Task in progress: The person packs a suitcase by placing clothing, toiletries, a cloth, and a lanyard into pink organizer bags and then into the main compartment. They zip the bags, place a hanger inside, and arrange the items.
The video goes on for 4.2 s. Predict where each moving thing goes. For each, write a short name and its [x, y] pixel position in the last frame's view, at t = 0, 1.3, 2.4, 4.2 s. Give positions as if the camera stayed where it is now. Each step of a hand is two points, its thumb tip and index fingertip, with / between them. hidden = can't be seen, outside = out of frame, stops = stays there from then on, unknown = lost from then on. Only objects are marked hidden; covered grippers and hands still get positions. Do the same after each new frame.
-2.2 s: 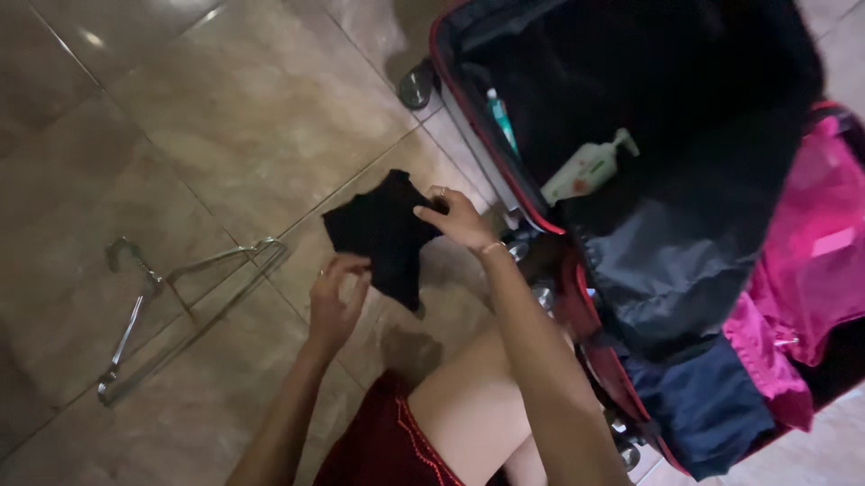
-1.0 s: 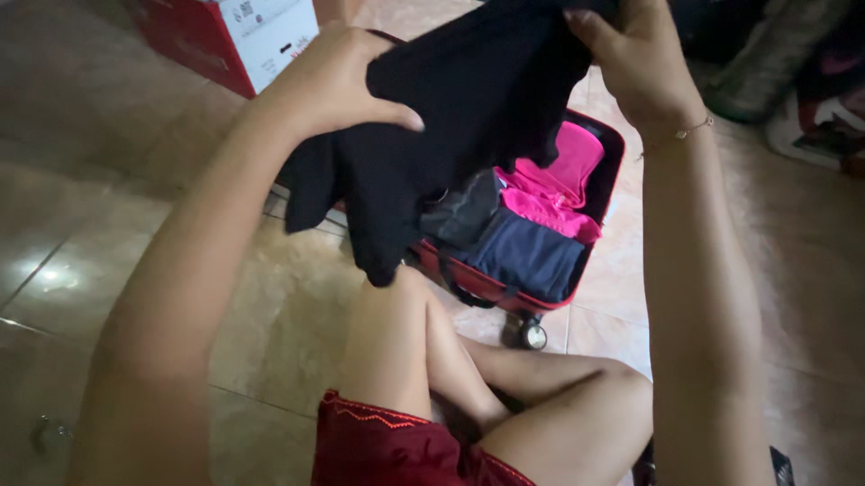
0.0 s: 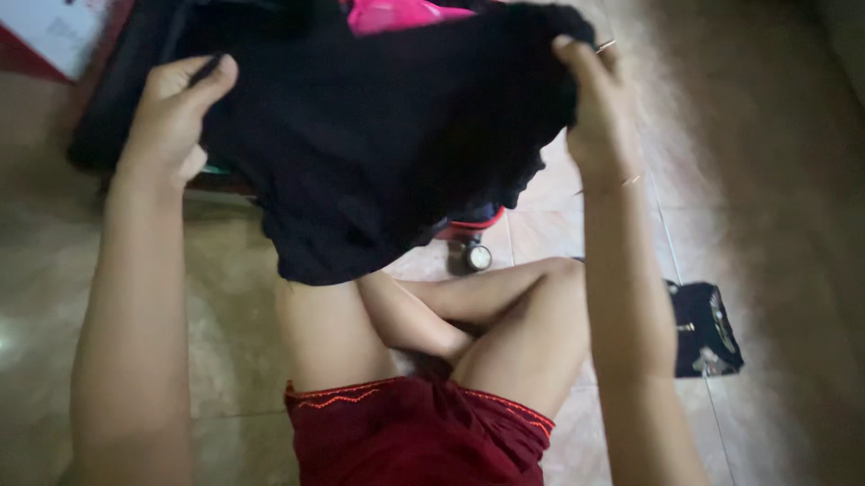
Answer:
black underwear: [385, 135] [255, 280] [287, 304] [310, 297]
left hand: [226, 59]/[242, 62] [220, 392]/[223, 313] [261, 369]/[291, 383] outside
right hand: [567, 47]/[568, 31] [355, 314]/[317, 288] [305, 364]/[260, 318] [316, 366]/[290, 309]

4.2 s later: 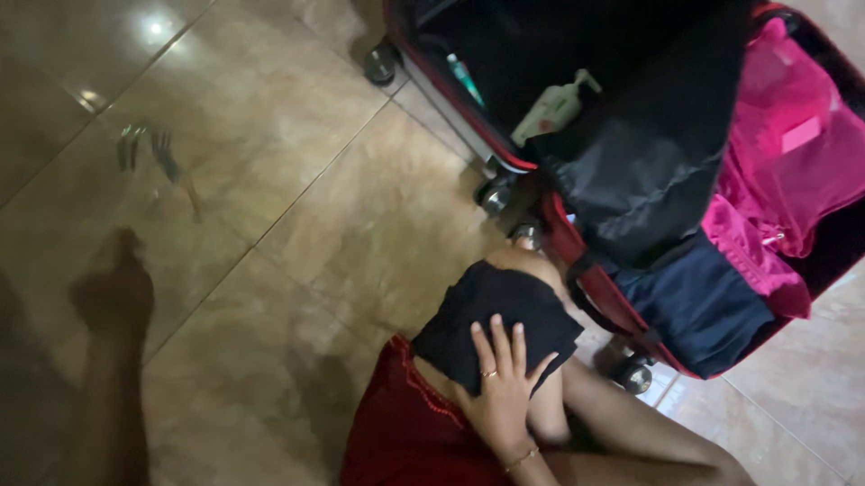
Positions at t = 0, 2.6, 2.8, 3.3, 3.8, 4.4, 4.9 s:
black underwear: [497, 324] [489, 356] [484, 356] [471, 339] [490, 359] [483, 367] [483, 367]
metal clothes hanger: [173, 203] [644, 65] [644, 65] [644, 65] [644, 65] [644, 65] hidden
green toiletry tube: [466, 81] [466, 81] [484, 100] [547, 90] [605, 162] [605, 162] hidden
black suitcase divider flap: [642, 162] [642, 162] [642, 162] [642, 162] [642, 162] [590, 156] [536, 67]
left hand: [124, 254]/[132, 251] [551, 124]/[549, 89] [493, 106]/[487, 76] [522, 108]/[537, 61] [515, 365]/[541, 331] [619, 276]/[660, 227] [551, 65]/[577, 36]
right hand: [452, 380]/[477, 323] [456, 375]/[460, 356] [455, 373]/[460, 355] [462, 371]/[464, 340] [524, 362]/[549, 324] [571, 440]/[589, 424] [561, 441]/[573, 423]

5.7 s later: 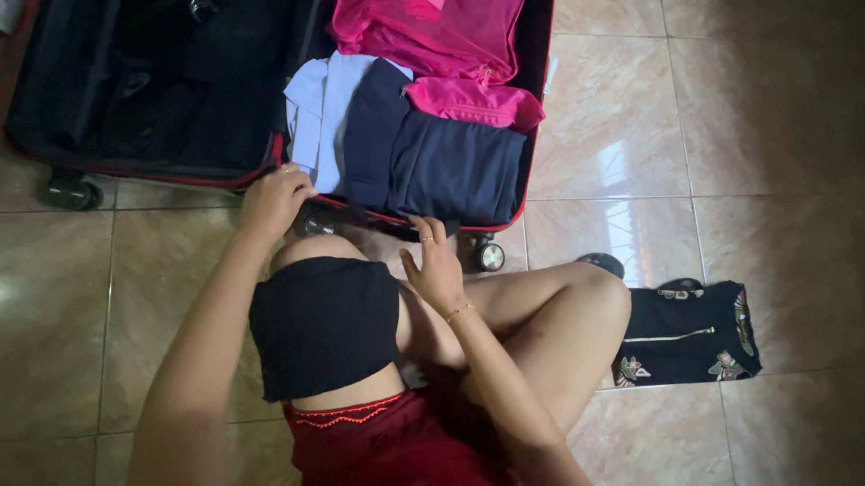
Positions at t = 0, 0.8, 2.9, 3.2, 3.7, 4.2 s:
large pink mesh organizer bag: [430, 36] [430, 36] hidden [547, 119] [553, 210] [527, 233]
left hand: [315, 190]/[308, 188] [405, 242]/[405, 226] [419, 121]/[403, 85] [401, 114]/[387, 87] [484, 269]/[440, 216] [427, 310]/[415, 260]
right hand: [403, 254]/[414, 217] [410, 286]/[412, 261] unknown

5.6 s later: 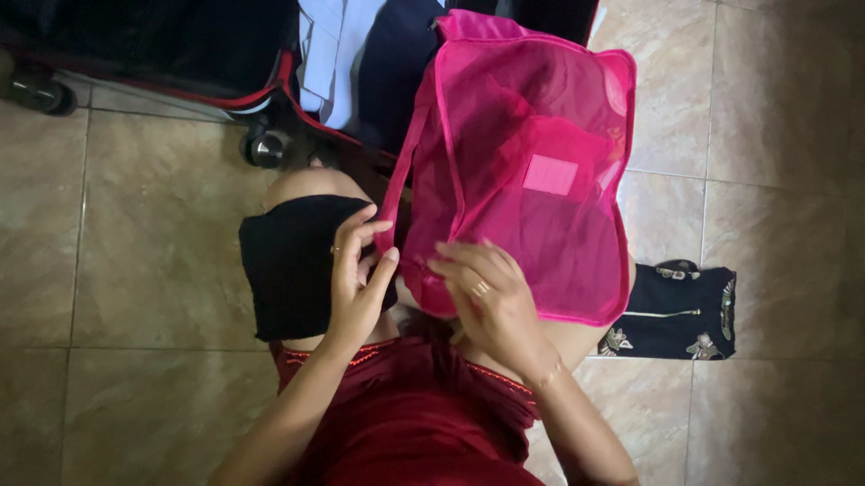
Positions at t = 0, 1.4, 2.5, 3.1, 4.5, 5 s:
large pink mesh organizer bag: [520, 182] [516, 177] [505, 186] [502, 178] [508, 179] [508, 183]
left hand: [396, 253]/[387, 225] [440, 305]/[421, 298] [422, 312]/[410, 317] [404, 301]/[379, 276] [427, 294]/[404, 287] [412, 310]/[406, 309]
right hand: [452, 286]/[437, 269] [458, 275]/[461, 273] [401, 284]/[394, 268] [415, 279]/[417, 272] [414, 274]/[411, 232] [413, 275]/[413, 251]

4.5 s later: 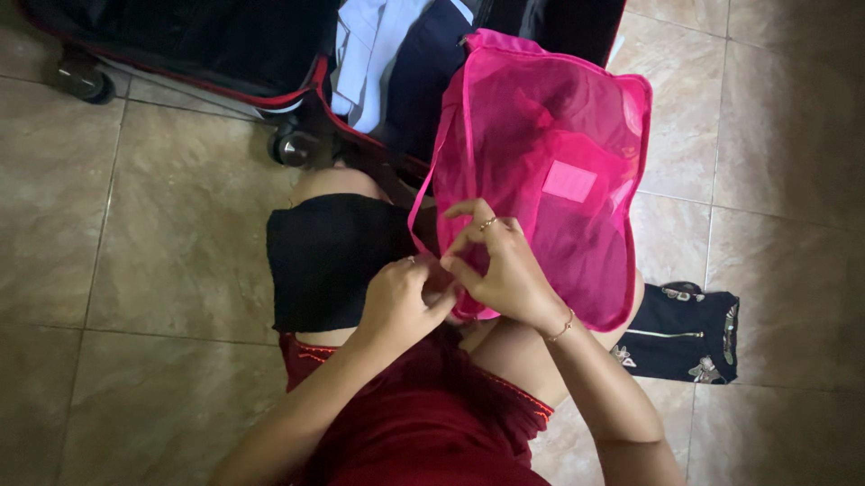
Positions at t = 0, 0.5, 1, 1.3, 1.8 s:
left hand: [456, 287]/[435, 279] [440, 302]/[434, 301] [451, 312]/[444, 308] [439, 286]/[432, 297] [468, 269]/[461, 274]
right hand: [448, 266]/[449, 226] [446, 267]/[449, 243] [456, 263]/[463, 232] [473, 273]/[491, 240] [477, 305]/[497, 289]

